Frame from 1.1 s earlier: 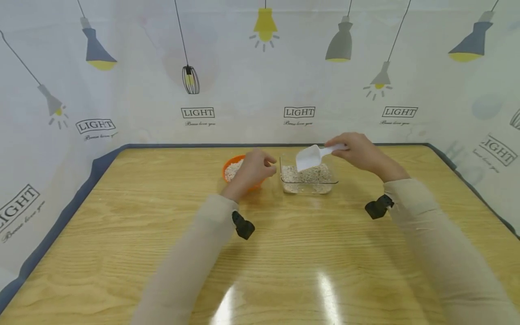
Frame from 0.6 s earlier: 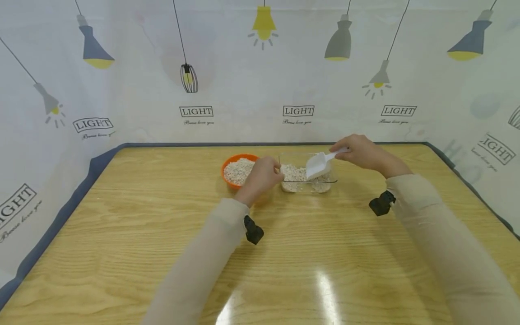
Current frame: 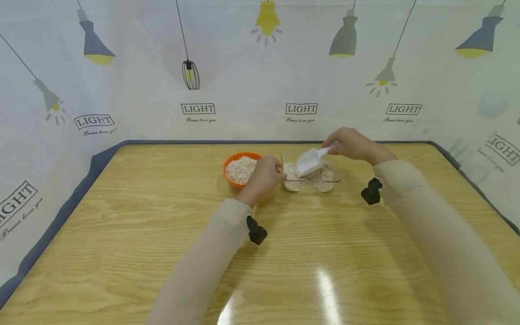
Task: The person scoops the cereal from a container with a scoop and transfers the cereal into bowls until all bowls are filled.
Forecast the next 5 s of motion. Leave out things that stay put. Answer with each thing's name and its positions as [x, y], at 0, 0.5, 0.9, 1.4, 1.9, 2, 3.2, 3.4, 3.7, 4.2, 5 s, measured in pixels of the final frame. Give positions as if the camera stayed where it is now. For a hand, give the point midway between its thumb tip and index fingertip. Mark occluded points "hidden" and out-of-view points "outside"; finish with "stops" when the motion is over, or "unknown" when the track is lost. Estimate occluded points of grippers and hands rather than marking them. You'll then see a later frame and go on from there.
white plastic scoop: [314, 160] [305, 161] [306, 166] [307, 168] [307, 170] [307, 169] [315, 157] [313, 152] [303, 147] [282, 146] [270, 148]
left hand: [279, 171] [277, 172] [277, 172] [277, 172] [277, 172] [277, 172] [278, 164] [271, 161] [256, 157] [229, 156] [230, 165]
right hand: [322, 151] [316, 155] [316, 161] [317, 165] [316, 167] [317, 167] [328, 155] [326, 151] [317, 147] [296, 145] [284, 147]

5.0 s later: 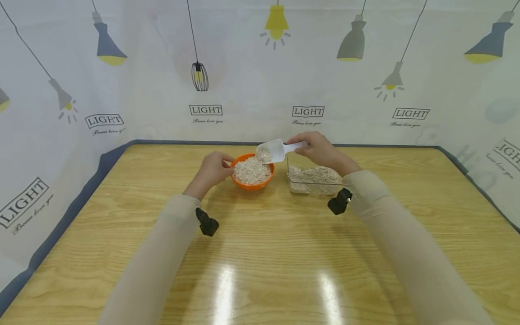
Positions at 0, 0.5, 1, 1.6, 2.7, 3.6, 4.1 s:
white plastic scoop: [277, 150] [273, 150] [264, 151] [264, 147] [310, 147] [329, 170] [327, 172]
right hand: [290, 149] [287, 148] [277, 148] [280, 146] [323, 145] [340, 162] [340, 165]

